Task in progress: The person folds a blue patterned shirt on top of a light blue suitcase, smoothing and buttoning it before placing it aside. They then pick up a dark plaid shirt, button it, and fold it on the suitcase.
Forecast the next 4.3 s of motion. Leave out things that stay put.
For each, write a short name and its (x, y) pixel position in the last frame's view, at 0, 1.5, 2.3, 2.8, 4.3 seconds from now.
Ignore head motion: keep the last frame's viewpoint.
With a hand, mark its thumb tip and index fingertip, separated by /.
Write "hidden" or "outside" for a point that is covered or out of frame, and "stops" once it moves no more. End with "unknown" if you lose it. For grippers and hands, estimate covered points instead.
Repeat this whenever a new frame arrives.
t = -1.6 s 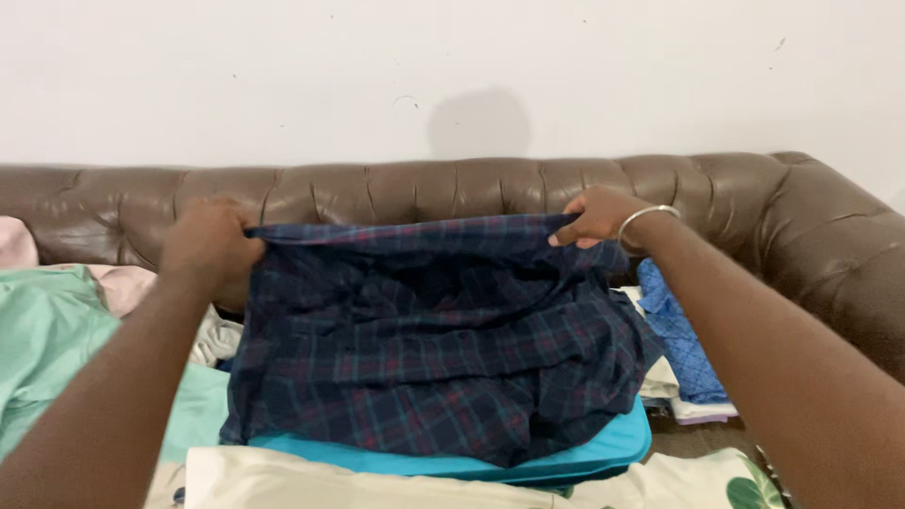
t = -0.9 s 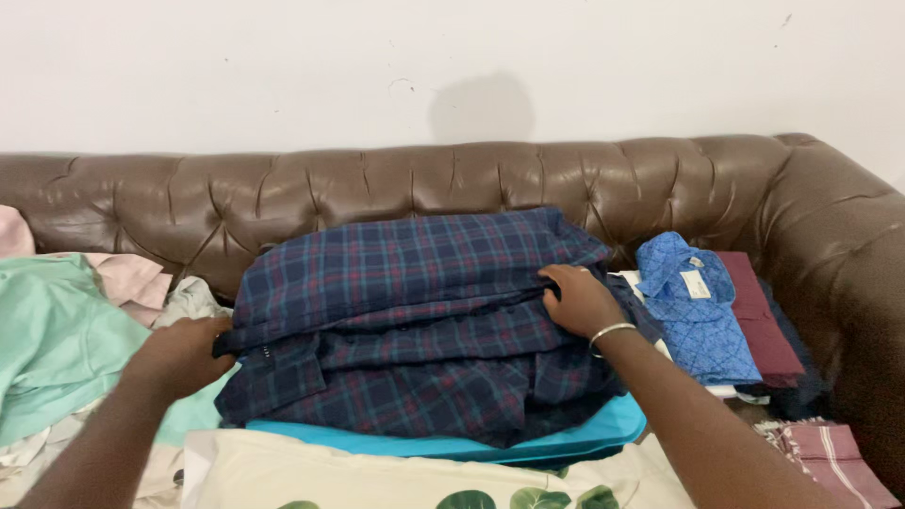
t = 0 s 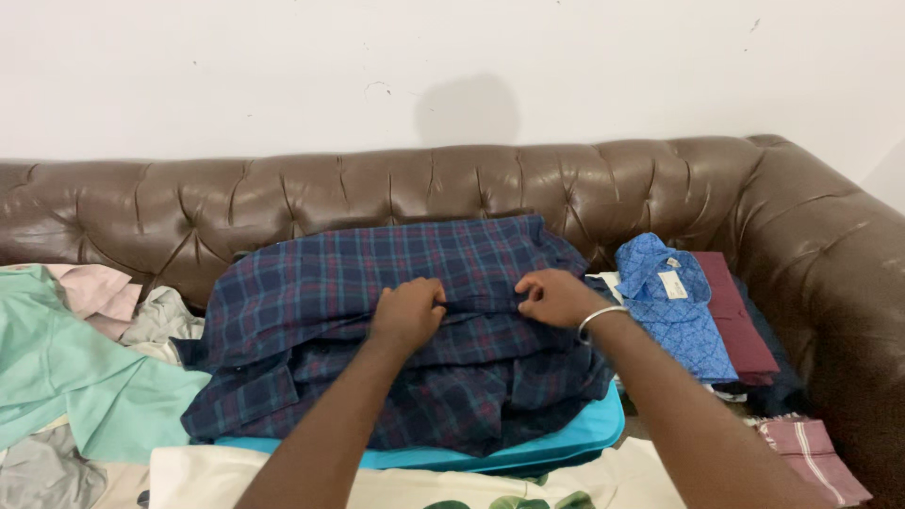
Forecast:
left hand: (443, 311)/(439, 299) (526, 297)/(523, 298) (528, 310)/(527, 307) (525, 304)/(525, 305) (496, 312)/(493, 307)
right hand: (524, 309)/(524, 293) (539, 317)/(541, 309) stops

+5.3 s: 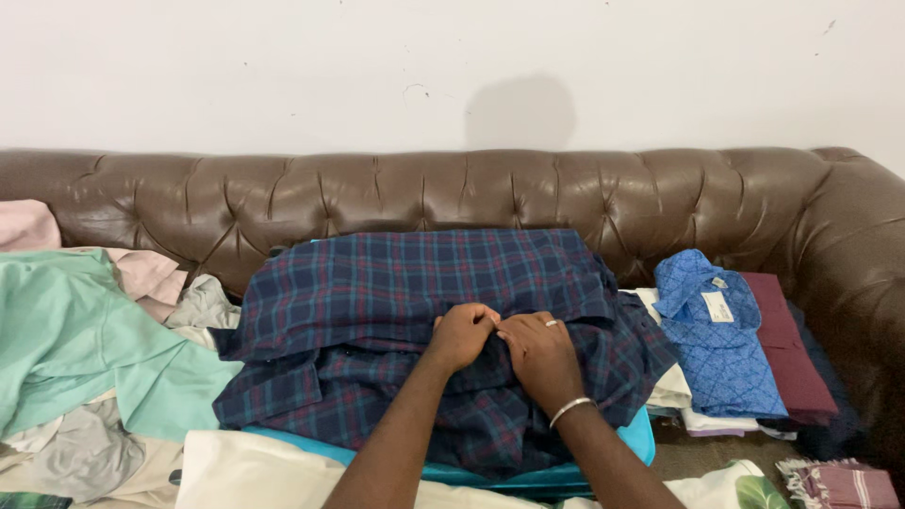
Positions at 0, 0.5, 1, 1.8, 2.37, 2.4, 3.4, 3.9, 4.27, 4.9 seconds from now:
dark navy plaid shirt: (431, 346) (426, 344) (427, 344) (430, 343) (430, 343) (428, 344) (438, 342) (440, 340) (435, 338) (449, 337)
left hand: (495, 315)/(496, 321) (496, 315)/(495, 318) (498, 324)/(498, 320) (502, 327)/(501, 324) (499, 325)/(500, 322) (498, 324)/(499, 321) (449, 315)/(446, 316) (449, 304)/(449, 307) (456, 289)/(452, 283) (453, 334)/(445, 311)
right hand: (504, 334)/(501, 328) (504, 334)/(503, 331) (503, 334)/(506, 326) (511, 332)/(513, 328) (511, 330)/(513, 325) (512, 329)/(513, 324) (482, 341)/(481, 337) (496, 338)/(494, 322) (512, 313)/(517, 296) (514, 321)/(507, 309)

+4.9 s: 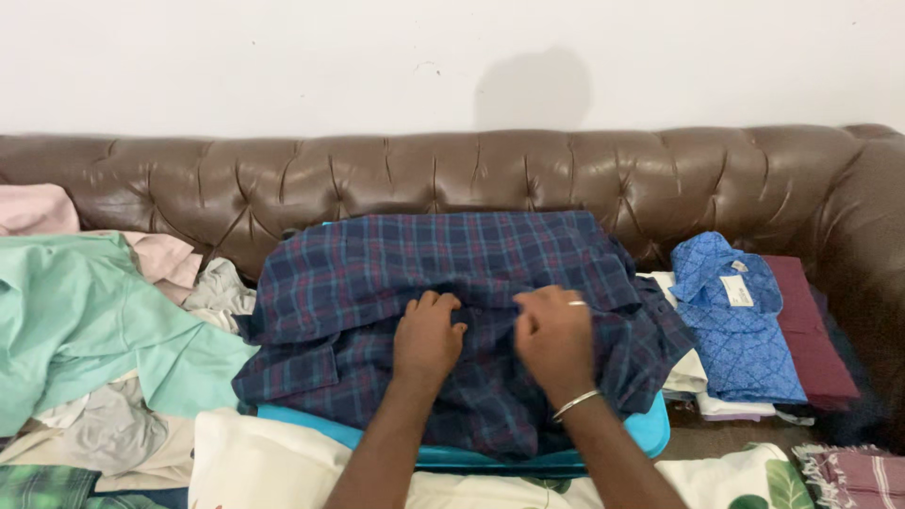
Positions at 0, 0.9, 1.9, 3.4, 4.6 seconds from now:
left hand: (463, 327)/(455, 305) (469, 300)/(470, 298) (474, 307)/(476, 311) (478, 316)/(475, 311) (420, 304)/(422, 307)
right hand: (525, 314)/(518, 302) (482, 320)/(486, 310) (486, 321)/(486, 315) (488, 318)/(485, 310) (434, 335)/(432, 326)

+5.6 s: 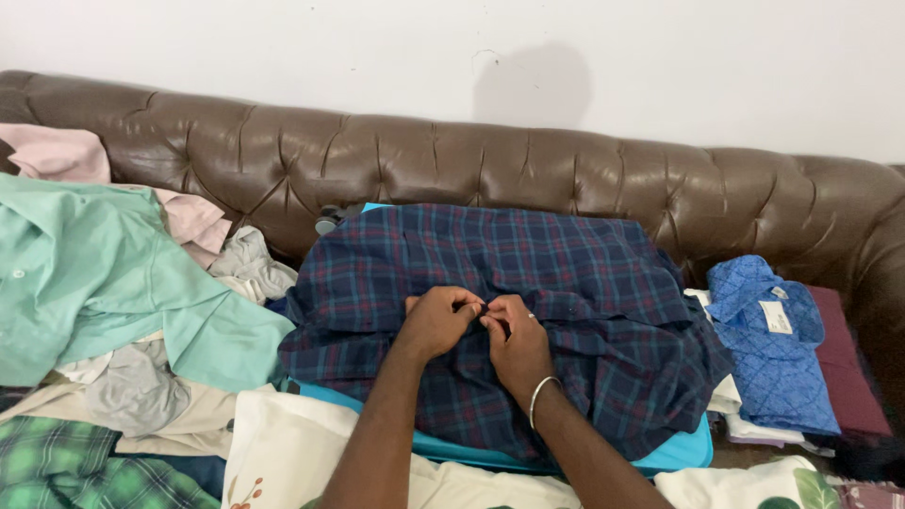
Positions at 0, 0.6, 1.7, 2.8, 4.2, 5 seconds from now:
dark navy plaid shirt: (502, 328) (510, 327) (519, 329) (517, 334) (518, 337) (518, 324)
left hand: (479, 308)/(479, 308) (484, 308)/(486, 303) (460, 307)/(454, 311) (464, 309)/(460, 308) (471, 313)/(473, 318) (477, 324)/(481, 319)
right hand: (486, 317)/(492, 306) (494, 313)/(498, 314) (480, 327)/(478, 322) (472, 336)/(464, 326) (482, 330)/(485, 322) (492, 322)/(495, 324)

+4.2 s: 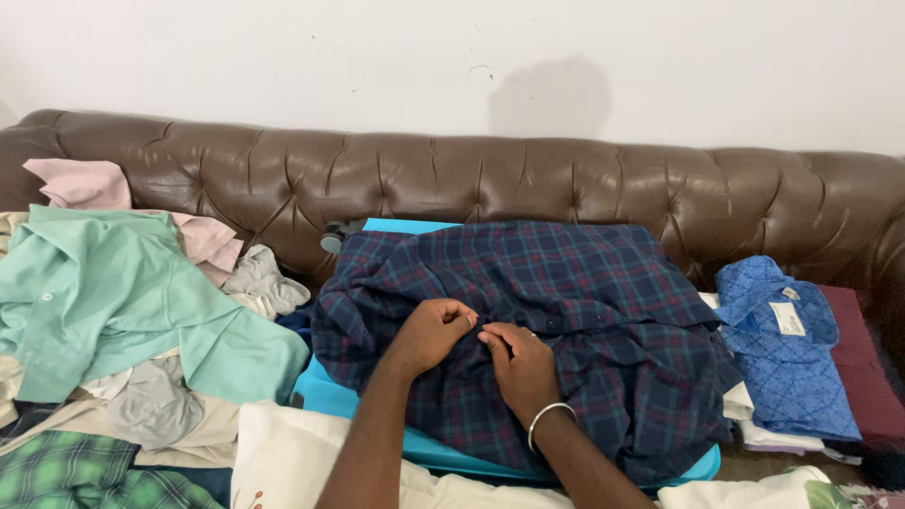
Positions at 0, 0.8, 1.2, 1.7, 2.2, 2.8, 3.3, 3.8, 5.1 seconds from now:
dark navy plaid shirt: (520, 342) (520, 330) (524, 333) (520, 334) (524, 337) (531, 333) (525, 344) (515, 343) (507, 306)
left hand: (474, 320)/(476, 324) (479, 330)/(483, 326) (484, 322)/(484, 314) (459, 314)/(459, 310) (458, 317)/(457, 315) (435, 321)/(437, 315) (437, 315)/(449, 310) (438, 358)/(431, 332) (383, 303)/(389, 276)
right hand: (484, 336)/(487, 328) (494, 328)/(497, 330) (494, 333)/(493, 327) (520, 327)/(521, 321) (471, 343)/(473, 333) (466, 344)/(462, 329) (438, 370)/(435, 352) (480, 345)/(483, 326) (670, 326)/(684, 318)

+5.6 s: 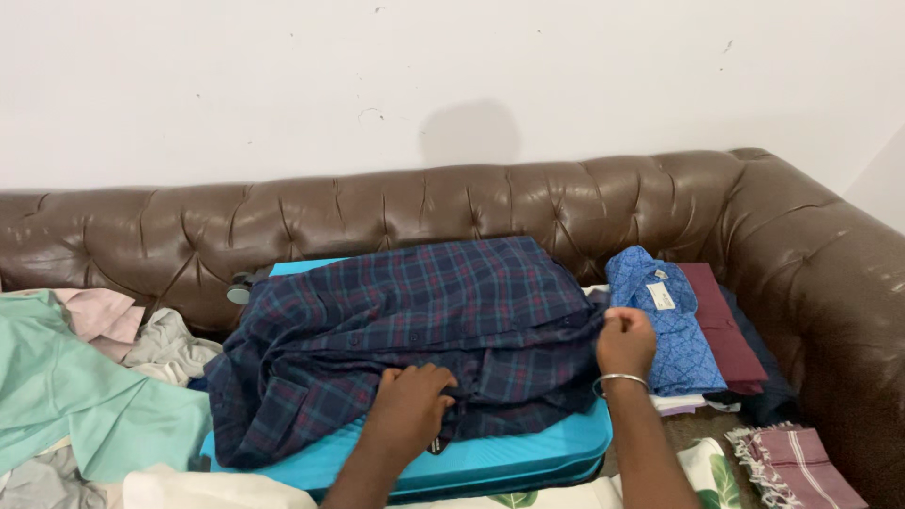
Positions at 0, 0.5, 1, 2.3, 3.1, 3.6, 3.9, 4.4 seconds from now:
dark navy plaid shirt: (417, 339) (416, 350) (409, 356) (421, 345) (402, 306) (380, 295) (387, 305) (389, 296)
left hand: (454, 405)/(455, 389) (408, 440)/(406, 427) (402, 422)/(402, 413) (327, 395)/(336, 380) (338, 360)/(303, 323) (193, 339)/(194, 328) (320, 335)/(306, 325) (301, 341)/(297, 320)
right hand: (611, 311)/(612, 312) (595, 329)/(605, 323) (579, 331)/(587, 333) (548, 358)/(558, 361) (482, 363)/(491, 326) (530, 297)/(525, 298) (535, 299)/(539, 311) (500, 291)/(508, 271)

